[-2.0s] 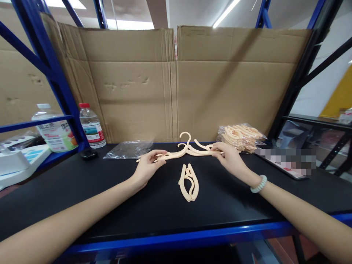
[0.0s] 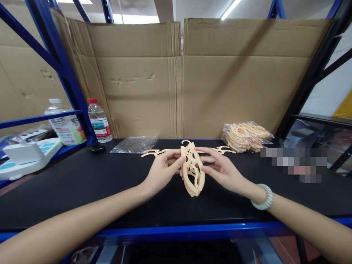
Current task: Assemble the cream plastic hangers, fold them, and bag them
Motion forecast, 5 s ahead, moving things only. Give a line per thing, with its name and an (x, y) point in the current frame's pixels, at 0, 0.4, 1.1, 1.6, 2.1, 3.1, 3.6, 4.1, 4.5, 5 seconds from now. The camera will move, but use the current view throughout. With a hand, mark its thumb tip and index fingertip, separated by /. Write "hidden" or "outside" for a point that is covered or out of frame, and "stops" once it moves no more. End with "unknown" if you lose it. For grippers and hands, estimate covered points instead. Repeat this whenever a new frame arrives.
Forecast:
cream folding plastic hanger: (193, 169) (201, 165) (212, 176) stops
cream folding plastic hanger: (190, 148) (190, 148) (190, 148) (190, 154) (192, 151) (192, 138) (189, 141) (190, 143) (193, 143) (194, 143)
left hand: (189, 158)/(190, 154) (185, 160)/(186, 150) (169, 161)/(171, 155) (167, 158)/(169, 158) (164, 152)/(165, 154) (167, 151)/(173, 148) (172, 153)/(169, 147) stops
right hand: (200, 169)/(195, 151) (207, 166)/(200, 154) (223, 153)/(218, 150) (218, 156)/(217, 157) (219, 153)/(219, 154) (224, 146)/(222, 147) (217, 153)/(215, 151) (219, 153)/(217, 152) stops

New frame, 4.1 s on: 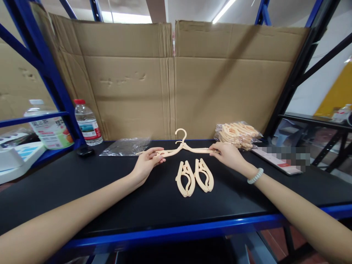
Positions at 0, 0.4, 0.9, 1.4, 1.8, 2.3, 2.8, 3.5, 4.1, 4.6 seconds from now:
cream folding plastic hanger: (183, 144) (185, 145) (185, 145) (184, 146) (185, 146) (185, 146) (185, 145) (185, 145) (182, 144) (182, 166)
left hand: (166, 156)/(165, 150) (165, 156)/(165, 150) (165, 156)/(165, 150) (163, 156)/(164, 151) (163, 156)/(164, 151) (165, 156)/(164, 151) (165, 156)/(164, 150) (163, 155)/(163, 150) (162, 150)/(154, 142) (178, 161)/(174, 153)
right hand: (212, 153)/(210, 152) (213, 152)/(210, 151) (214, 152)/(211, 151) (213, 154)/(210, 153) (213, 152)/(210, 152) (213, 152)/(209, 151) (213, 149)/(210, 148) (213, 148)/(214, 142) (212, 146)/(212, 139) (197, 168)/(192, 165)

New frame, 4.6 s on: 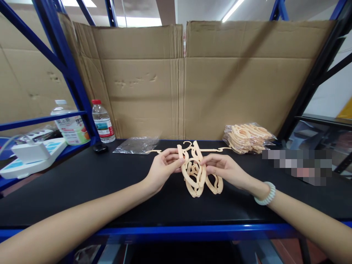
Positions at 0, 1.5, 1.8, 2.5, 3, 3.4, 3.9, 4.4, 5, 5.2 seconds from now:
cream folding plastic hanger: (192, 166) (174, 178) stops
cream folding plastic hanger: (190, 148) (190, 148) (192, 149) (198, 132) (191, 141) (190, 138) (191, 141) (191, 141) (192, 147) (194, 166)
left hand: (187, 160)/(183, 152) (177, 166)/(175, 161) (173, 159)/(173, 154) (171, 152)/(169, 152) (172, 149)/(165, 141) (176, 156)/(175, 145) (175, 153)/(174, 147) (176, 153)/(174, 147) (173, 149)/(168, 140) (181, 153)/(177, 148)
right hand: (206, 168)/(201, 165) (218, 149)/(213, 145) (215, 154)/(211, 151) (226, 142)/(226, 143) (222, 146)/(221, 148) (219, 150)/(215, 148) (226, 147)/(218, 146) (222, 150)/(213, 149) (219, 148)/(216, 143) (218, 148)/(218, 142)

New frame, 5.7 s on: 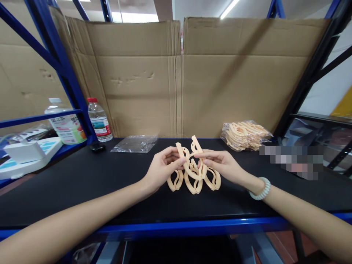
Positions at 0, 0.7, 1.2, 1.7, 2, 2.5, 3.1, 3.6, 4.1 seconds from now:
cream folding plastic hanger: (193, 183) (193, 183) (193, 183) (192, 163) (187, 146) stops
cream folding plastic hanger: (212, 177) (212, 177) (212, 177) (205, 160) (200, 144) stops
cream folding plastic hanger: (175, 180) (175, 180) (175, 180) (176, 159) (174, 144) stops
cream folding plastic hanger: (191, 159) (194, 166) (227, 165) (219, 157) (212, 143) stops
clear plastic bag: (134, 144) (134, 144) (134, 144) (134, 144) (134, 144) (132, 144) (198, 174) (199, 177) (197, 178)
left hand: (188, 160)/(186, 154) (189, 161)/(188, 154) (192, 185)/(196, 171) (200, 182)/(199, 162) (189, 153)/(189, 142) (150, 144)/(150, 143) (191, 220)/(203, 200) (201, 168)/(196, 170) (177, 194)/(180, 198)
right hand: (203, 162)/(194, 157) (201, 167)/(189, 162) (226, 168)/(221, 160) (202, 175)/(196, 158) (197, 151)/(195, 143) (208, 143)/(205, 145) (199, 182)/(186, 166) (196, 188)/(183, 172) (226, 193)/(224, 193)

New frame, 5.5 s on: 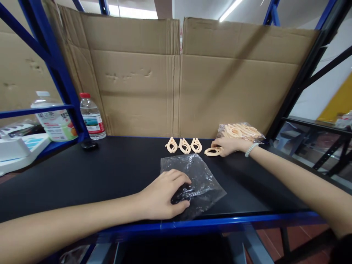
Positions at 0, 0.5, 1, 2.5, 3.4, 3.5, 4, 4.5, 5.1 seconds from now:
cream folding plastic hanger: (196, 145) (196, 145) (196, 145) (196, 145) (196, 145) (196, 145) (210, 155) (226, 165) (230, 200)
cream folding plastic hanger: (213, 152) (219, 154) (220, 201) (197, 177) (198, 169) stops
left hand: (186, 203)/(192, 186) (183, 192)/(189, 187) (183, 188)/(185, 190) (186, 194)/(189, 169) (186, 196)/(195, 175) (186, 195)/(196, 177) (186, 189)/(191, 188) (182, 188)/(192, 192) (185, 190)/(196, 188)
right hand: (221, 153)/(213, 150) (230, 157)/(223, 153) (258, 225)/(229, 213) (207, 183)/(204, 181) (206, 151)/(196, 151) (208, 143)/(193, 140) (221, 157)/(212, 155) (240, 163)/(235, 161) (265, 216)/(252, 201)

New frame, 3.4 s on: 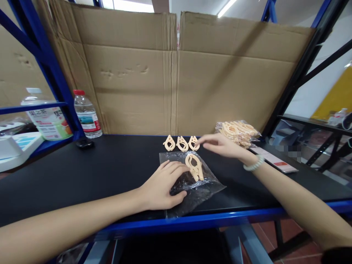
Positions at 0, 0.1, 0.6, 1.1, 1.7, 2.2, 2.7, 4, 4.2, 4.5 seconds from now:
cream folding plastic hanger: (182, 144) (182, 144) (182, 144) (182, 144) (182, 144) (182, 144) (182, 144) (192, 145) (198, 144) (216, 153)
cream folding plastic hanger: (194, 143) (194, 143) (207, 153) (223, 162) (226, 196) (206, 196) (197, 168) (189, 165) stops
left hand: (184, 193)/(193, 172) (183, 192)/(193, 174) (183, 186)/(189, 185) (180, 186)/(190, 189) (183, 187)/(193, 185) (182, 186)/(194, 179) (182, 186)/(196, 179) (168, 192)/(175, 196) (166, 198)/(179, 197) (164, 207)/(182, 192)
right hand: (203, 149)/(193, 149) (205, 141)/(191, 138) (218, 155)/(209, 153) (236, 161)/(232, 158) (259, 211)/(247, 196) (235, 243)/(212, 222) (203, 190)/(196, 185) (201, 146)/(195, 145) (206, 143)/(203, 144) (233, 156)/(228, 152)

